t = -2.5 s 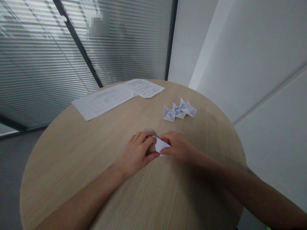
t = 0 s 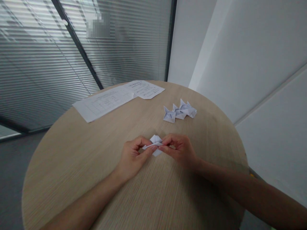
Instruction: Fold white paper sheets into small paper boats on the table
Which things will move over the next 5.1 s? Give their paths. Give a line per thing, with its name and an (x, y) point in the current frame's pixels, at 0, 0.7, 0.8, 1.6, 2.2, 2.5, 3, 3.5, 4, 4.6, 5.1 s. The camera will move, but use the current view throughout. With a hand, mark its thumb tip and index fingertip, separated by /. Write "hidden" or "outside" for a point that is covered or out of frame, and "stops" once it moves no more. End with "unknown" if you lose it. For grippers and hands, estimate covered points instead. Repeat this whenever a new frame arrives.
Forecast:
white paper boat: (155, 145) (157, 145) (158, 145) (157, 151) (157, 149) (157, 149) (155, 135) (156, 138) (178, 111) stops
left hand: (155, 146)/(151, 150) (154, 151)/(155, 154) (156, 150)/(156, 153) (155, 155)/(156, 153) (152, 147)/(153, 146) (153, 147)/(153, 148) (136, 135)/(137, 138) (140, 138)/(140, 138) (140, 138)/(141, 136) (123, 123)/(124, 124) unknown
right hand: (158, 147)/(162, 150) (164, 149)/(162, 154) (162, 148)/(161, 153) (165, 154)/(161, 156) (158, 149)/(156, 145) (158, 145)/(160, 147) (174, 132)/(177, 134) (172, 136)/(174, 139) (187, 113)/(189, 116) (198, 108)/(199, 109) unknown

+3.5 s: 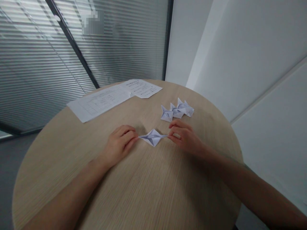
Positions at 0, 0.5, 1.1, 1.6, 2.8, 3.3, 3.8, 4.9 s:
white paper boat: (153, 137) (175, 110) (169, 117) stops
white paper boat: (167, 114) (167, 114) (167, 114) (167, 114) (167, 114) (156, 122) (152, 145) (153, 139)
left hand: (137, 138)/(137, 138) (137, 138)/(139, 136) (119, 123)/(120, 123) unknown
right hand: (170, 135)/(171, 138) (185, 112)/(186, 115) (195, 108)/(196, 108) unknown

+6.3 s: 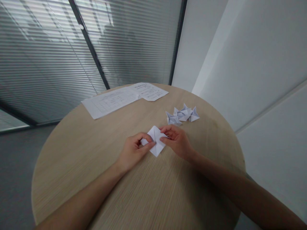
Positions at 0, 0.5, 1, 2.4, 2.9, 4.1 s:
left hand: (153, 143)/(150, 143) (150, 138)/(150, 141) (151, 140)/(153, 137) (149, 146)/(149, 145) (147, 144)/(149, 141) (149, 147)/(149, 134)
right hand: (159, 140)/(161, 134) (161, 136)/(158, 138) (159, 146)/(156, 144) (163, 142)/(159, 140) (165, 145)/(161, 140) (165, 146)/(162, 136)

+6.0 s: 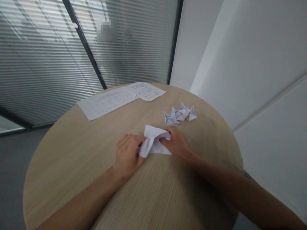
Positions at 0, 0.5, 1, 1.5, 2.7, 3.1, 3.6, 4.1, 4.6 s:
white paper boat: (155, 141) (155, 135) (156, 136) (157, 138) (158, 130) (162, 131) (137, 129) (122, 133) (111, 136)
left hand: (144, 145)/(147, 140) (136, 141)/(140, 141) (142, 143)/(146, 136) (140, 150)/(141, 152) (129, 127)/(131, 124) (149, 147)/(154, 137) (110, 115)/(109, 120) unknown

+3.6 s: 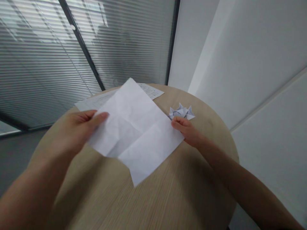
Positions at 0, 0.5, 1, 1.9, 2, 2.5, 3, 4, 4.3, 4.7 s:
white paper boat: (173, 114) (173, 114) (173, 114) (173, 114) (173, 114) (166, 124) (161, 143) (160, 138) (160, 136) (156, 133)
white paper boat: (135, 130) (121, 133) (110, 136) (111, 135) (110, 135) (107, 133) stops
right hand: (169, 122)/(175, 127) (141, 132)/(138, 132) (142, 141)/(142, 138) (140, 147)/(139, 135) (150, 141)/(147, 134) (173, 127)/(169, 127) (163, 141)/(164, 141) (161, 141)/(158, 133) (163, 138)/(160, 134) (165, 139)/(161, 135)

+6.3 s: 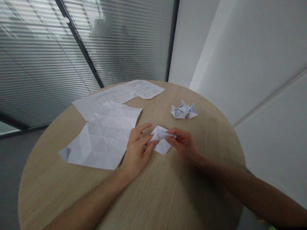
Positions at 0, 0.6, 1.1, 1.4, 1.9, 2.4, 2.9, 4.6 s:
left hand: (155, 140)/(157, 140) (163, 148)/(157, 127) (146, 141)/(151, 134) (150, 147)/(153, 146) (150, 143)/(152, 136) (150, 145)/(150, 139) (151, 149)/(153, 150) (154, 146)/(158, 145)
right hand: (166, 138)/(163, 138) (164, 140)/(166, 140) (170, 138)/(166, 135) (166, 145)/(162, 140) (169, 144)/(165, 136) (170, 143)/(166, 135) (168, 146)/(169, 148) (164, 142)/(163, 138)

